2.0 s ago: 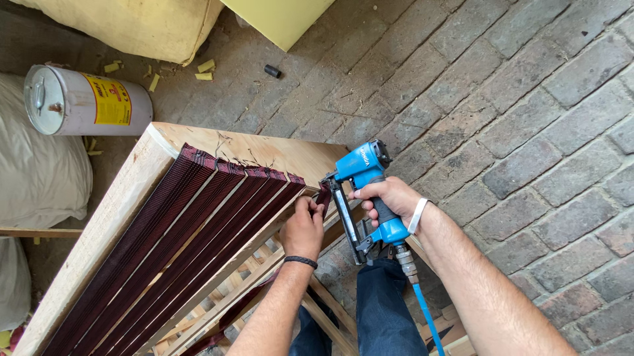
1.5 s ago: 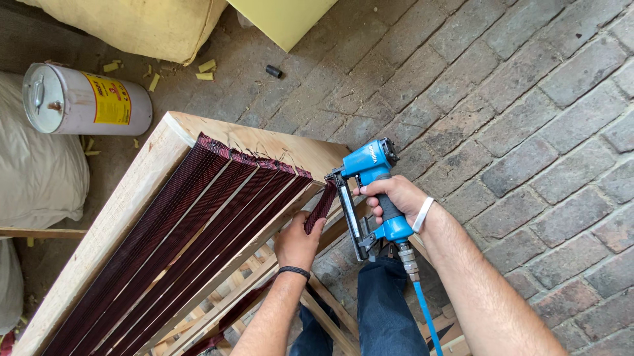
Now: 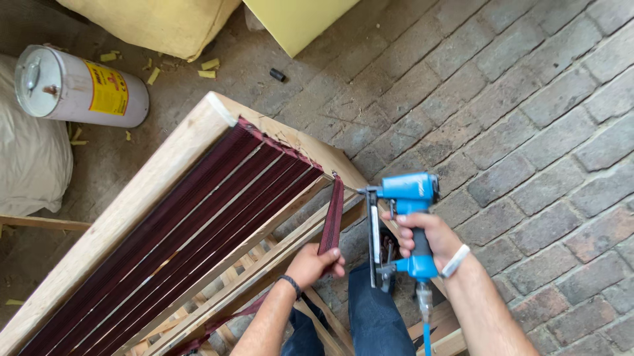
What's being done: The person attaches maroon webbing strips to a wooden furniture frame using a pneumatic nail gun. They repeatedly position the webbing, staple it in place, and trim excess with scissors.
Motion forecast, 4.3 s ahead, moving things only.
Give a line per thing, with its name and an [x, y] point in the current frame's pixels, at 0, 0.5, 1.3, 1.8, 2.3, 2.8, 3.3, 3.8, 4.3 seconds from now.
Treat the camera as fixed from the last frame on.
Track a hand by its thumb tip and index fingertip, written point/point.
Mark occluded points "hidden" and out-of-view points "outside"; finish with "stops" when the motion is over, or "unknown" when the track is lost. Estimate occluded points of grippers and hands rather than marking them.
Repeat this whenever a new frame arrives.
blue pneumatic nail gun: [410, 218] [341, 312] outside outside outside outside outside outside outside
long maroon webbing strip: [330, 232] [273, 316] [222, 337] [207, 329] [187, 351] [189, 349] outside outside outside
left hand: [336, 249]/[339, 260] [267, 342]/outside [221, 346]/outside [201, 344]/[196, 354] outside outside outside outside outside
right hand: [399, 220]/[385, 218] [325, 320]/[328, 306] outside outside outside outside outside outside outside

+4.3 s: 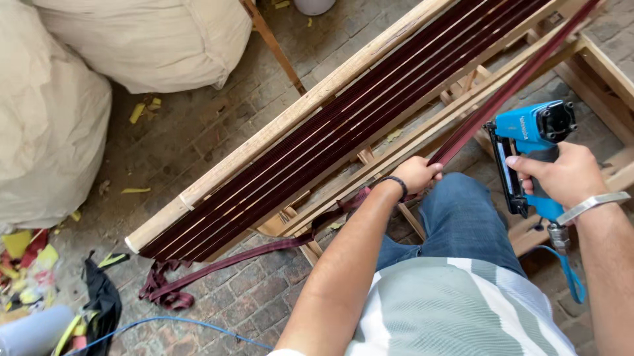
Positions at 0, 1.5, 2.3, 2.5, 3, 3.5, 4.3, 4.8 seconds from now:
blue pneumatic nail gun: [533, 150] [363, 245] [323, 285] [324, 265] [325, 229] [306, 217] [307, 230] [302, 232]
long maroon webbing strip: [436, 161] [261, 247] [287, 213] [299, 204] [296, 196] [296, 194] [305, 204] [306, 204]
left hand: [441, 166]/[436, 181] [274, 245]/[270, 246] [291, 216]/[289, 215] [301, 206]/[298, 208] [298, 197]/[296, 198] [296, 195]/[292, 194] [277, 204]/[277, 193] [279, 202]/[280, 192]
right hand: [509, 161]/[518, 163] [346, 252]/[355, 254] [309, 283]/[314, 289] [312, 264]/[313, 270] [312, 231]/[318, 239] [302, 226]/[312, 215] [309, 237]/[307, 225] [303, 235]/[305, 226]

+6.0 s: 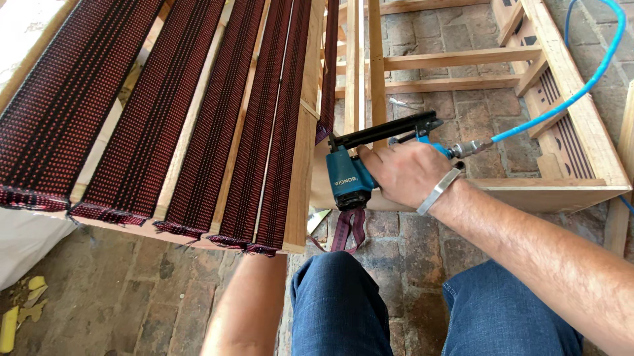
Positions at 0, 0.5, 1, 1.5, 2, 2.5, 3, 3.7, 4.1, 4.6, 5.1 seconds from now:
blue pneumatic nail gun: [371, 160] [366, 164] [400, 192] [411, 198] outside outside outside outside outside outside [506, 287]
long maroon webbing strip: [326, 114] [325, 118] [325, 151] [321, 183] [331, 228] [311, 211] stops
left hand: [288, 160]/[283, 150] [315, 151]/[313, 144] [340, 170]/[342, 176] [387, 240]/[396, 229] outside unknown
right hand: [379, 169]/[368, 152] [375, 171]/[372, 160] [412, 206]/[407, 179] [418, 215]/[430, 181] outside unknown

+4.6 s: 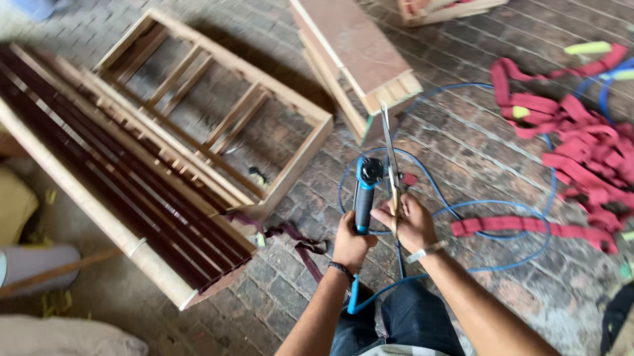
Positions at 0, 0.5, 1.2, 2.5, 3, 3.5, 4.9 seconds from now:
blue pneumatic nail gun: [366, 196] [289, 144] [237, 131] stops
long maroon webbing strip: [272, 229] [272, 229] [272, 229] [202, 160] [200, 165] [201, 164] [198, 168]
large metal scissors: [392, 173] [293, 115] [237, 132] [232, 148] [236, 152] [234, 152] [223, 153]
left hand: [374, 236]/[363, 213] [311, 147]/[297, 145] [237, 157]/[225, 174] [202, 158]/[204, 165] [201, 168]/[210, 170] [200, 169]/[203, 170] [198, 172]/[207, 174]
right hand: [381, 214]/[391, 210] [297, 148]/[301, 138] [255, 129]/[255, 127] [252, 147]/[252, 143] [252, 147]/[253, 144] [249, 146]/[251, 145] [238, 149]/[242, 147]

